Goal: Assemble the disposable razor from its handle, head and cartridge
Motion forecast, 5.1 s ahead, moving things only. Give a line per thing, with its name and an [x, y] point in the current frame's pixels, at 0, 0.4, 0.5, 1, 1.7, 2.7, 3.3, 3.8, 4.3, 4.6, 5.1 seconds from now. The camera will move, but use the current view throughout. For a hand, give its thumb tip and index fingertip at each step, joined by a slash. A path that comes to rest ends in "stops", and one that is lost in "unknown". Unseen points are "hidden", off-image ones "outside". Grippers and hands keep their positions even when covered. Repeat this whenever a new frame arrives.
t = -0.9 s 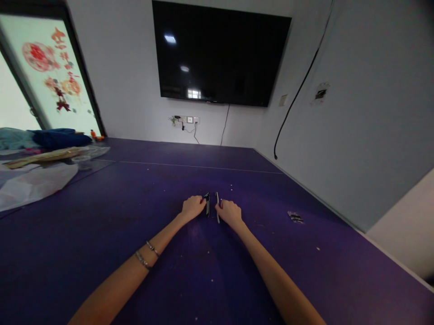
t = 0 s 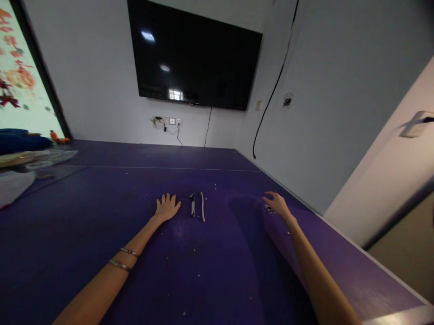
pack of spare cartridges: [271, 209] [273, 208] [273, 207] [266, 204] [211, 202] stops
right hand: [264, 197]/[263, 194] [268, 210]/[268, 203] [268, 211]/[268, 203] [261, 207]/[264, 198] [208, 204]/[212, 194] [209, 205]/[212, 195] [228, 201]/[229, 197] stops

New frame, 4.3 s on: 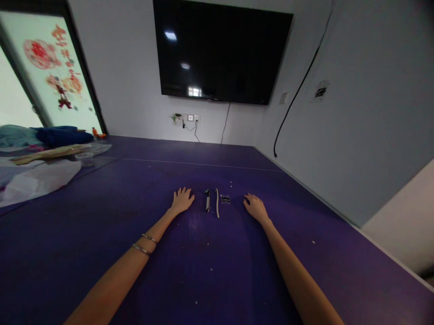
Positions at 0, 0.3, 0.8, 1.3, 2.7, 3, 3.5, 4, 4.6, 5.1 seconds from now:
black and silver razor handle: [207, 201] [207, 201] [208, 204] [205, 197] [193, 196] [192, 196] [192, 196] [201, 188] [212, 196] [213, 196]
dark razor head cartridge: [207, 191] [207, 191] [207, 189] [206, 187] [198, 188] [198, 189] [197, 188] [206, 179] [216, 187] [216, 188]
left hand: [193, 195]/[191, 191] [194, 193]/[194, 193] [212, 198]/[208, 197] [209, 193]/[206, 199] [198, 185]/[196, 192] [197, 187]/[195, 192] [197, 186]/[194, 192] [205, 183]/[203, 194] [214, 192]/[210, 205] [213, 193]/[209, 206]
right hand: [245, 200]/[244, 196] [245, 200]/[244, 196] [245, 200]/[244, 196] [245, 200]/[244, 196] [245, 200]/[244, 196] [245, 200]/[244, 196] [245, 200]/[244, 196] [247, 197]/[244, 193] [223, 187]/[217, 187] [221, 187]/[217, 187]

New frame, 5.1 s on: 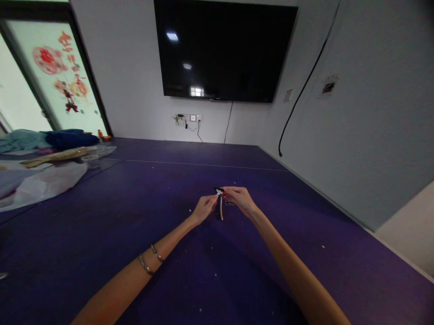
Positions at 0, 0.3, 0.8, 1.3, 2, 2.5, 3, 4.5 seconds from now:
black and silver razor handle: [216, 199] [212, 194] [201, 179] [200, 180] [207, 186] [214, 182] [219, 183] hidden
cream toothbrush: [221, 207] [221, 207] [221, 207] [221, 207] [222, 194] [235, 174] [242, 161] [240, 170]
dark razor head cartridge: [220, 190] [220, 187] [213, 193] [207, 197] hidden hidden hidden hidden
left hand: [217, 195]/[213, 208] [213, 192]/[210, 206] [201, 175]/[203, 189] [201, 176]/[202, 189] [208, 183]/[210, 195] [216, 181]/[217, 186] [224, 185]/[221, 185] [229, 195]/[225, 194]
right hand: [225, 189]/[221, 189] [227, 187]/[223, 187] [209, 193]/[206, 196] [210, 196]/[208, 194] [221, 207]/[219, 198] [242, 187]/[239, 181] [256, 181]/[249, 176] [255, 187]/[250, 184]

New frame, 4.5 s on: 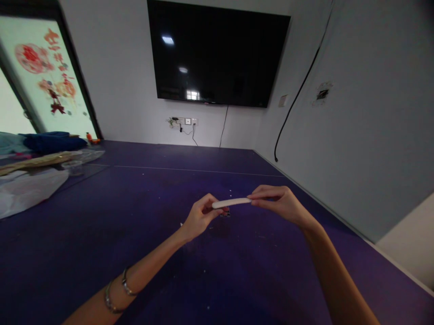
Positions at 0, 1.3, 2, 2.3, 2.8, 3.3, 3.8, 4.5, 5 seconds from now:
black and silver razor handle: hidden [215, 209] [214, 209] [214, 208] [216, 207] [214, 208] [214, 206] [209, 202] [210, 199]
cream toothbrush: [237, 201] [245, 198] [241, 203] [243, 201] [245, 196] [243, 202] [247, 196] [239, 187] [230, 214]
left hand: [225, 210]/[220, 209] [225, 211]/[221, 210] [226, 212]/[221, 210] [226, 211]/[221, 209] [226, 211]/[221, 209] [225, 211]/[219, 209] [225, 211]/[217, 209] [209, 196]/[217, 201] [215, 200]/[216, 201]
right hand: [253, 202]/[247, 197] [257, 202]/[252, 198] [256, 204]/[250, 200] [256, 203]/[251, 200] [257, 201]/[252, 198] [257, 205]/[252, 202] [258, 201]/[254, 199] [241, 192]/[235, 188] [233, 224]/[227, 216]

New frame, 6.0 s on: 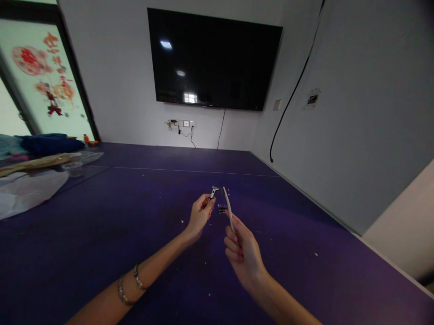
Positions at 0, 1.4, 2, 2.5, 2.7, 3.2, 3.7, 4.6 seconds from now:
black and silver razor handle: [211, 198] [215, 200] [213, 199] [215, 199] [216, 201] [211, 198] [210, 198] [216, 208]
cream toothbrush: [229, 209] [230, 209] [230, 215] [231, 212] [228, 215] [251, 179] [240, 188] [232, 201]
left hand: [216, 200]/[216, 201] [221, 203]/[220, 204] [219, 203]/[219, 203] [220, 204]/[219, 203] [222, 206]/[221, 205] [214, 198]/[218, 196] [215, 199]/[218, 201] [218, 204]/[223, 212]
right hand: [231, 220]/[228, 217] [233, 219]/[229, 217] [232, 224]/[228, 220] [231, 223]/[229, 221] [228, 223]/[225, 220] [248, 193]/[246, 191] [244, 191]/[243, 203] [235, 203]/[235, 214]

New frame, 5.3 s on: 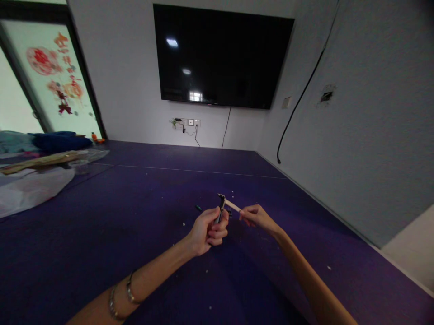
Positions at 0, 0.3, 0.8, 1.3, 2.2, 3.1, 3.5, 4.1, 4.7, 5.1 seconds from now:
black and silver razor handle: [221, 212] [218, 206] [214, 202] [217, 203] [217, 203] [215, 203] [210, 214] [210, 217] stops
cream toothbrush: [236, 208] [241, 189] [223, 206] [225, 212] [222, 221] [227, 216] [233, 189] [224, 204] stops
left hand: [221, 208]/[226, 219] [219, 206]/[223, 213] [220, 204]/[219, 210] [222, 206]/[222, 211] [224, 207]/[221, 212] [222, 206]/[221, 211] [217, 207]/[220, 208] [214, 215]/[217, 214] stops
right hand: [240, 210]/[240, 221] [247, 199]/[241, 204] [223, 213]/[220, 220] [222, 224]/[220, 236] [222, 228]/[220, 240] [226, 226]/[220, 236] [236, 196]/[230, 194] [229, 206]/[230, 213] [228, 205]/[228, 209] [229, 206]/[228, 210]

